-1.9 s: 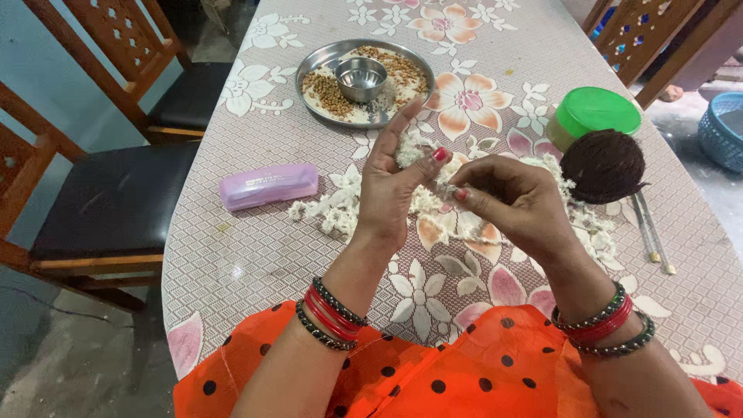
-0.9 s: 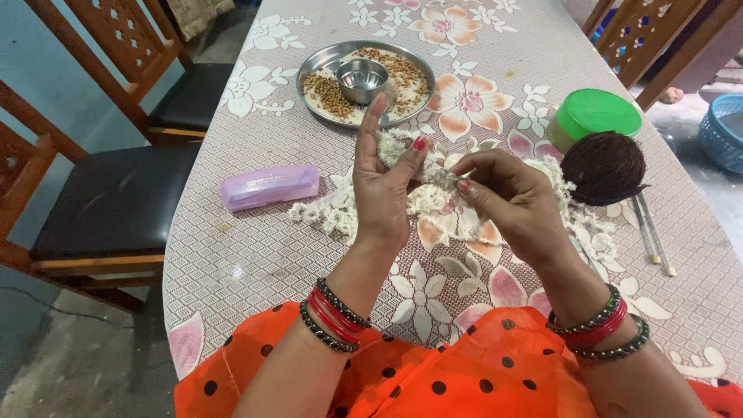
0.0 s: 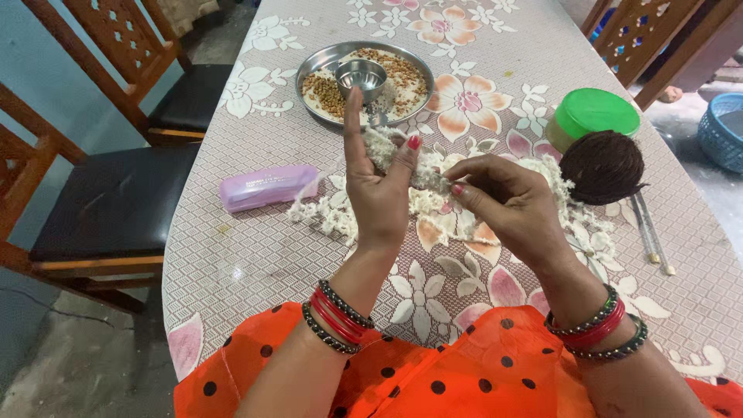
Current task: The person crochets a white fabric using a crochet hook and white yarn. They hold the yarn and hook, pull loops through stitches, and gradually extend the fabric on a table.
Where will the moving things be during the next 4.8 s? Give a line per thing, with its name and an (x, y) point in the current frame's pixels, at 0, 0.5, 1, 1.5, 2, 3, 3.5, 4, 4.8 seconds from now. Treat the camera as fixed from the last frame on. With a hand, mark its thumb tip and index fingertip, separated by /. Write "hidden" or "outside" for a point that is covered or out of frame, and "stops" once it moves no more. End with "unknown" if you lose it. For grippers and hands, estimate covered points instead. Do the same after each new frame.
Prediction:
left hand: (417, 144)/(360, 94) (416, 150)/(368, 100) (414, 149)/(354, 103) (441, 164)/(389, 94) (435, 153)/(400, 97) (423, 144)/(378, 89) (420, 145)/(359, 92) (408, 144)/(354, 105) (431, 159)/(379, 88)
right hand: (458, 192)/(451, 176) (459, 189)/(456, 174) (471, 180)/(471, 165) (476, 174)/(478, 150) (471, 176)/(467, 155) (462, 188)/(455, 165) (460, 187)/(458, 166) (463, 185)/(461, 168) (469, 182)/(468, 162)

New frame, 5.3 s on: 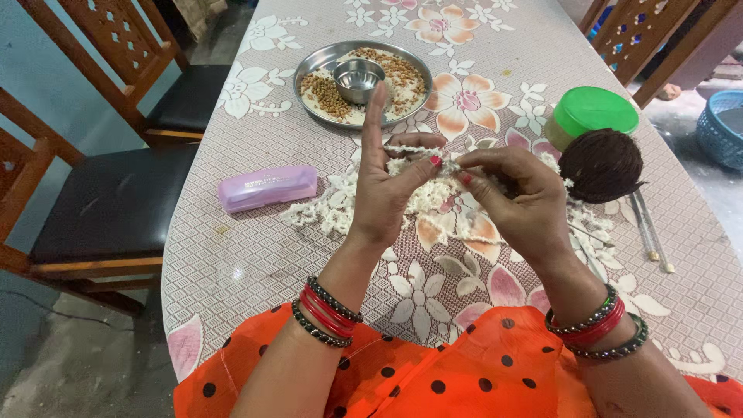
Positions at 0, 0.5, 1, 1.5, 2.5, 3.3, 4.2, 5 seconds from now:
long metal crochet hook: (574, 229) (575, 236) (576, 229) (575, 211) (575, 209) (577, 208) (576, 212) (578, 187)
left hand: (430, 160)/(380, 86) (438, 168)/(388, 87) (428, 161)/(393, 90) (432, 162)/(404, 95) (432, 162)/(406, 98) (437, 165)/(411, 103) (433, 163)/(407, 102) (436, 169)/(416, 108)

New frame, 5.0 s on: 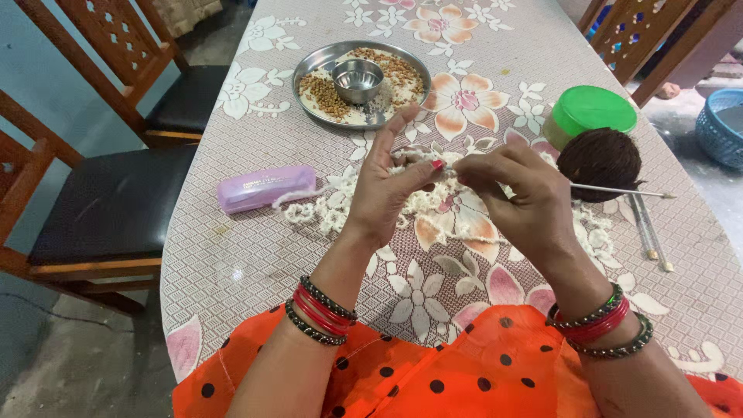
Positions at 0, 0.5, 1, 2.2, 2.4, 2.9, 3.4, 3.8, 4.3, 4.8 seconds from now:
long metal crochet hook: (576, 186) (573, 200) (571, 215) (573, 237) (573, 236) (578, 205) (580, 189) (577, 229) (573, 235) (499, 178)
left hand: (434, 168)/(414, 108) (438, 172)/(419, 110) (430, 159)/(401, 106) (438, 167)/(413, 103) (440, 166)/(430, 116) (436, 160)/(425, 114) (439, 165)/(428, 116) (444, 168)/(429, 116) (447, 168)/(449, 158) (406, 151)/(407, 144)
right hand: (465, 182)/(461, 165) (469, 179)/(467, 163) (463, 183)/(456, 164) (467, 175)/(464, 159) (469, 175)/(465, 158) (472, 173)/(463, 159) (479, 175)/(468, 163) (473, 172)/(467, 155) (462, 182)/(467, 164) (474, 186)/(479, 171)

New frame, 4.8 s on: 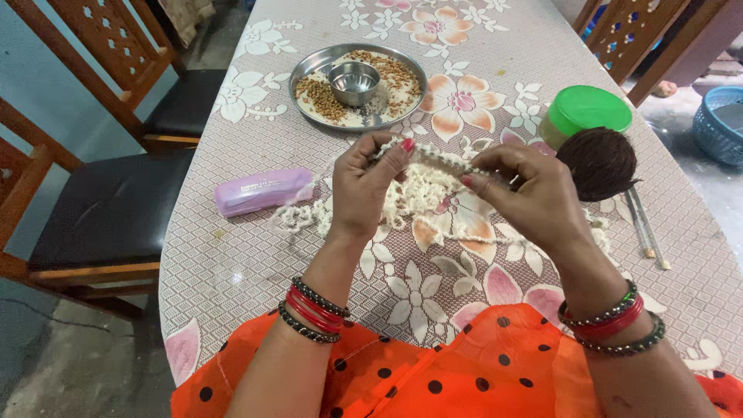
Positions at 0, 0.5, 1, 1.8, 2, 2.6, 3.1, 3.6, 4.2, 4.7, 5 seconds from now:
white crocheted fabric with yarn: (420, 186) (432, 192) (432, 191) (429, 189) (429, 188) (432, 189) stops
long metal crochet hook: (493, 176) (575, 236) (575, 232) (576, 222) (577, 223) (577, 197) (577, 197) (578, 197) (579, 223) (583, 223) (581, 211)
left hand: (401, 151)/(401, 144) (432, 169)/(435, 154) (428, 164)/(428, 145) (421, 158)/(422, 145) (422, 159)/(419, 143) (420, 154)/(427, 150) (418, 155)/(427, 156) (420, 155)/(427, 153) (415, 151)/(427, 146) (425, 158)/(432, 146) (416, 152)/(423, 145)
right hand: (469, 185)/(474, 170) (464, 183)/(460, 147) (467, 176)/(461, 153) (468, 179)/(456, 153) (470, 177)/(457, 153) (478, 174)/(459, 156) (476, 175)/(458, 161) (475, 175)/(457, 160) (478, 173)/(465, 148) (477, 171)/(474, 152) (474, 175)/(469, 153)

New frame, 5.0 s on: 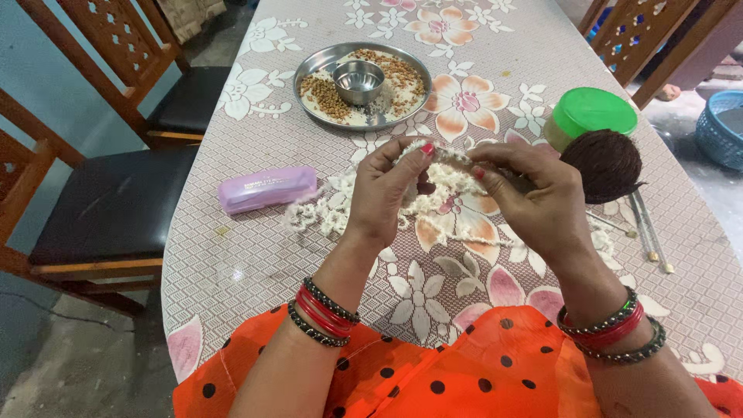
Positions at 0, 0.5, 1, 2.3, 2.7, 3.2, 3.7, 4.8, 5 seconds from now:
long metal crochet hook: (589, 214) (590, 218) (582, 226) (583, 220) (573, 244) (577, 248) (578, 229) stops
left hand: (423, 153)/(429, 146) (426, 156)/(432, 145) (437, 164)/(440, 147) (438, 165)/(438, 147) (436, 160)/(440, 143) (442, 166)/(448, 147) (418, 151)/(426, 149) (426, 157)/(432, 143) (418, 148)/(423, 136)
right hand: (481, 176)/(476, 154) (480, 177)/(475, 155) (475, 175)/(474, 156) (476, 175)/(472, 157) (473, 174)/(469, 156) (473, 175)/(465, 147) (486, 180)/(463, 152) (489, 190)/(459, 155) (485, 188)/(458, 155)

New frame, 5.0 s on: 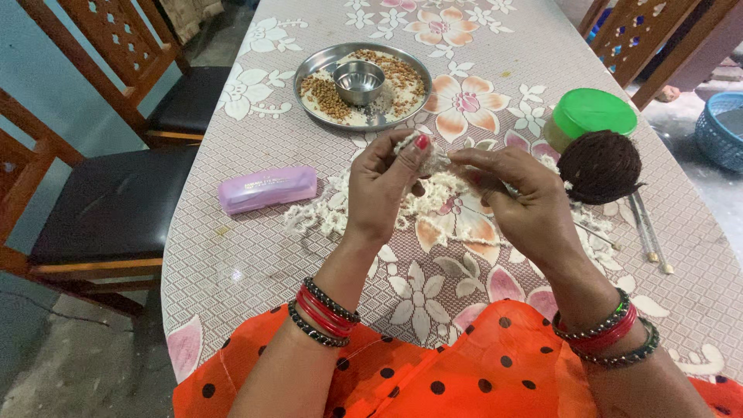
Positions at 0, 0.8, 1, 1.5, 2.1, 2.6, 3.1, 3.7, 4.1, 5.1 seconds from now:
left hand: (419, 148)/(424, 135) (415, 143)/(418, 132) (419, 146)/(420, 133) (414, 144)/(418, 131) (418, 147)/(420, 130) (408, 143)/(411, 128) (398, 142)/(399, 127) (430, 151)/(434, 133) (412, 143)/(416, 133) (416, 145)/(416, 129)
right hand: (486, 188)/(459, 155) (472, 186)/(453, 166) (470, 187)/(456, 165) (473, 188)/(455, 167) (469, 188)/(456, 171) (464, 186)/(454, 164) (468, 192)/(453, 167) (478, 176)/(467, 152) (472, 180)/(458, 161) (471, 182)/(458, 148)

